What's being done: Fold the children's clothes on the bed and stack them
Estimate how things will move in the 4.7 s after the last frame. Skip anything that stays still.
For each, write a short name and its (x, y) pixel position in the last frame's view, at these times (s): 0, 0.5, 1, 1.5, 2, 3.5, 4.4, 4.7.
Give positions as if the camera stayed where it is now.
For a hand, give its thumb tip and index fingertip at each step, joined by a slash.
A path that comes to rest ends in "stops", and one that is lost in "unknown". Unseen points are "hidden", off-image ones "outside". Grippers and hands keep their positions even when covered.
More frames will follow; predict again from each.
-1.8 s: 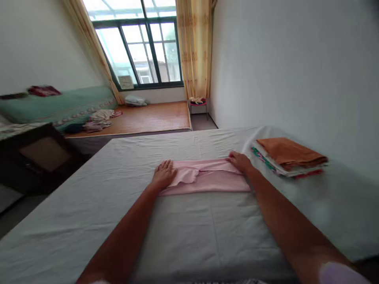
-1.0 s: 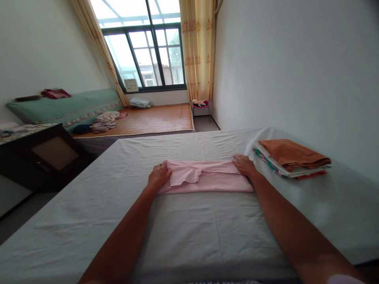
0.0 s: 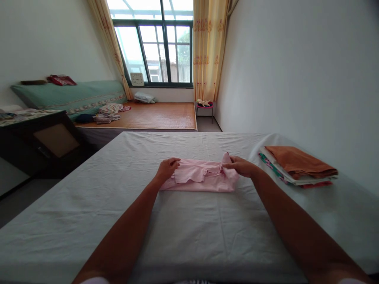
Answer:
light pink shirt: (198, 176) (185, 175) (183, 175) (191, 175) (191, 175) (209, 173) (297, 157) (289, 153)
left hand: (179, 162)/(181, 161) (176, 161)/(175, 160) (177, 163)/(181, 159) (182, 169)/(182, 162) (181, 169)/(181, 162) (177, 166)/(178, 163) stops
right hand: (224, 167)/(223, 166) (190, 150)/(190, 153) (187, 175)/(183, 169) (201, 166)/(200, 160) (203, 166)/(206, 160) (218, 164)/(217, 163) (320, 150)/(331, 142) (290, 156)/(290, 152)

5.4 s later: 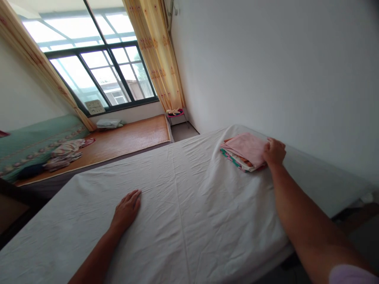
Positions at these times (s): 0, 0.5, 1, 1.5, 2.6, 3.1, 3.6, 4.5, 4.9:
light pink shirt: (246, 148) (247, 147) (249, 143) (240, 140) (14, 243) (23, 271) outside stops
rust-orange garment: (217, 161) (217, 161) (274, 150) (251, 157) (18, 281) (64, 241) (79, 230) outside outside
cream white shirt: (245, 166) (245, 166) (257, 160) (249, 156) outside outside outside outside outside
coral red printed shirt: (265, 166) (265, 166) (263, 160) (252, 163) (25, 281) outside stops
green and pink striped shirt: (232, 159) (232, 159) (244, 156) (259, 152) (17, 240) outside stops
left hand: (138, 200)/(140, 192) (188, 179)/(192, 176) (241, 151)/(243, 147) (236, 149)/(239, 143) outside/(6, 222) outside/(2, 244) (77, 231)/(81, 232) outside outside
right hand: (267, 145)/(267, 140) (270, 143)/(271, 150) (273, 137)/(264, 143) (249, 145)/(242, 146) (84, 179)/(88, 180) (112, 178)/(112, 176) (94, 220)/(99, 218) (54, 193)/(56, 190) (53, 170)/(53, 169)

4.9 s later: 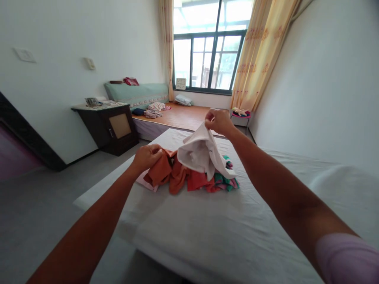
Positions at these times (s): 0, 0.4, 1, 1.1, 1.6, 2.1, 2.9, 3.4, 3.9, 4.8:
rust-orange garment: (165, 170) (165, 173) (159, 169) (147, 165) stops
cream white shirt: (201, 154) (203, 154) (186, 169) (188, 169) (184, 161) (183, 161) (174, 159) (180, 185) stops
coral red printed shirt: (199, 181) (199, 181) (199, 181) (199, 181) (202, 180) (199, 180) (199, 154) (182, 143) (176, 164) (176, 164)
green and pink striped shirt: (226, 178) (226, 178) (226, 178) (226, 178) (226, 178) (226, 178) (226, 178) (226, 178) (217, 168) (194, 163)
left hand: (162, 149)/(162, 151) (162, 131)/(163, 133) (161, 154)/(163, 152) (176, 163)/(179, 162) (177, 167)/(181, 164) (176, 167)/(180, 165) (176, 168)/(179, 166) (163, 157)/(161, 147) stops
right hand: (208, 118)/(207, 117) (203, 119)/(204, 117) (207, 178)/(209, 179) (206, 174)/(202, 174) (204, 174)/(203, 172) (201, 171)/(201, 174) (205, 116)/(206, 114) (184, 118)/(185, 119) (207, 146)/(209, 146) (192, 121)/(190, 120)

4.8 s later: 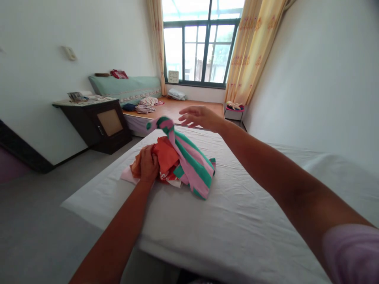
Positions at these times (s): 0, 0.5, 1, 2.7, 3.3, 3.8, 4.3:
coral red printed shirt: (166, 159) (166, 159) (166, 159) (166, 159) (166, 159) (207, 182) (256, 181)
green and pink striped shirt: (189, 158) (189, 158) (189, 158) (189, 158) (187, 156) (223, 175) (249, 164)
right hand: (185, 114)/(183, 113) (262, 176)/(260, 170) (337, 200)/(336, 196) unknown

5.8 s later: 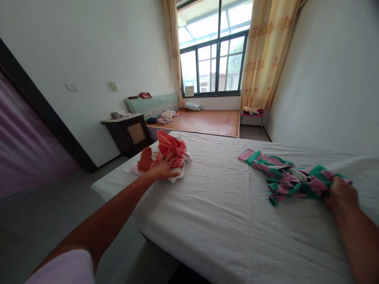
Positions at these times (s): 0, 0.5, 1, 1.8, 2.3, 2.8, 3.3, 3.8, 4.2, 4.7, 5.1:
green and pink striped shirt: hidden (281, 174) (279, 174) (234, 163) (237, 163) (223, 174) (225, 172) (242, 154) (256, 102) (239, 180) (239, 183)

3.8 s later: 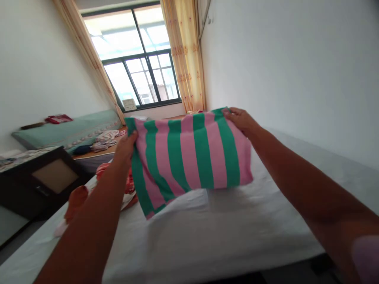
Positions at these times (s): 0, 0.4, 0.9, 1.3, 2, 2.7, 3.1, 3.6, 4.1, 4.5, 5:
green and pink striped shirt: (188, 155) (184, 111) (194, 178) (193, 181) (194, 171) (196, 172) (196, 172) (196, 172) (198, 170) (197, 172) (191, 172)
left hand: (137, 131)/(138, 134) (133, 109)/(130, 106) (154, 206)/(160, 203) (151, 204)/(156, 203) (163, 185)/(166, 180) (180, 181)/(184, 179) (185, 187)/(191, 183) (186, 185)/(191, 184) (201, 170)/(208, 167) (200, 173)/(206, 173) (209, 179)/(208, 169)
right hand: (224, 111)/(225, 113) (233, 75)/(229, 77) (242, 204)/(228, 196) (242, 202)/(233, 202) (229, 171)/(223, 161) (220, 159)/(221, 155) (215, 159)/(214, 158) (220, 162)/(211, 164) (221, 159)/(223, 159) (227, 163)/(223, 162) (213, 171)/(211, 165)

